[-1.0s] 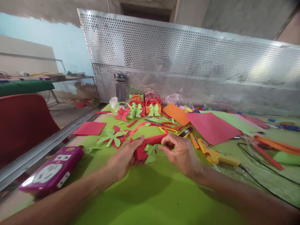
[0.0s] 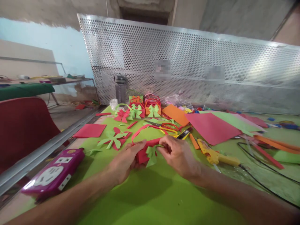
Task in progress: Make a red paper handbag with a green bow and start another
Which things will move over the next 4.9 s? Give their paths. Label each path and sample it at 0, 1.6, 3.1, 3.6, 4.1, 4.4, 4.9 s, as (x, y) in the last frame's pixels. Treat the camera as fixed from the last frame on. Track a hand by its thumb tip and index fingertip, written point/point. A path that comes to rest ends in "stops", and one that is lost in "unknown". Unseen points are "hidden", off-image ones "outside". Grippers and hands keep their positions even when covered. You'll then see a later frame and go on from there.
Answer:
red paper handbag: (146, 150) (145, 150) hidden (145, 144) (151, 147) (151, 150) (154, 141)
green paper bow: (151, 154) (152, 153) (152, 153) (148, 144) (152, 150) (153, 154) (155, 143)
right hand: (161, 146)/(162, 149) (161, 147)/(160, 145) (160, 147)/(162, 151) (161, 139)/(162, 133) (161, 131)/(159, 138) (158, 138)/(160, 142) (165, 132)/(166, 137)

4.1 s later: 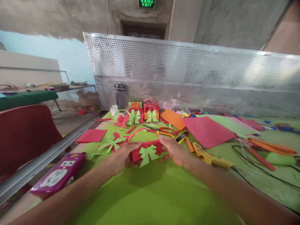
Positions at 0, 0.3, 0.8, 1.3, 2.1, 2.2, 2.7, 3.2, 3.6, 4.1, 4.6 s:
red paper handbag: (148, 151) (147, 153) (150, 145) (148, 143) (149, 141) (149, 140) (148, 144) (140, 135) (147, 114) (151, 118) (151, 118)
green paper bow: (148, 153) (149, 157) (151, 147) (148, 144) (150, 141) (150, 141) (148, 144) (141, 136) (147, 114) (152, 118) (151, 119)
left hand: (143, 144)/(143, 148) (146, 146)/(144, 148) (145, 145)/(144, 143) (141, 143)/(140, 144) (142, 150)/(142, 143) (141, 149)/(141, 144) (138, 150)/(136, 149) (131, 142)/(131, 138) (143, 114)/(143, 115) (147, 118)/(146, 119) (141, 118)/(140, 118)
right hand: (157, 135)/(155, 142) (155, 142)/(156, 146) (161, 136)/(162, 141) unknown

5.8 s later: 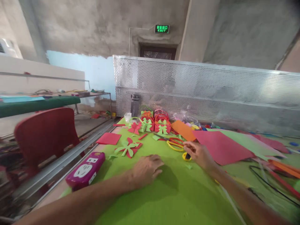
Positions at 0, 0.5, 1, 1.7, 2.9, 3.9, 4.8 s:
large red paper sheet: (221, 146) (221, 146) (221, 146) (193, 135) (157, 152) (172, 136) (169, 140)
left hand: (162, 172)/(166, 167) (163, 174)/(168, 173) (164, 173)/(167, 169) (161, 162)/(165, 150) unknown
right hand: (184, 147)/(182, 146) (182, 151)/(179, 149) (190, 146)/(190, 144) (186, 153)/(182, 142) (185, 165)/(181, 168) (192, 149)/(191, 150) (192, 155)/(188, 157)

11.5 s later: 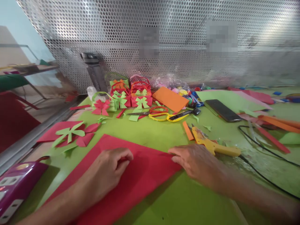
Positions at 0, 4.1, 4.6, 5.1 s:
large red paper sheet: (124, 178) (130, 160) (123, 168) (122, 169)
right hand: (173, 158)/(170, 158) (178, 176)/(167, 163) (179, 175)/(167, 162) unknown

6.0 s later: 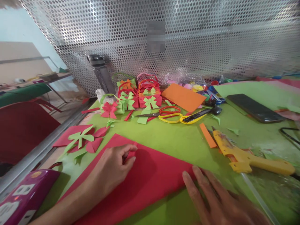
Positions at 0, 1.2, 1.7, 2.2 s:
large red paper sheet: (131, 180) (139, 166) (143, 162) (124, 173)
right hand: (199, 200)/(185, 175) (192, 192)/(183, 174) (199, 195)/(184, 177) (179, 204)/(206, 181)

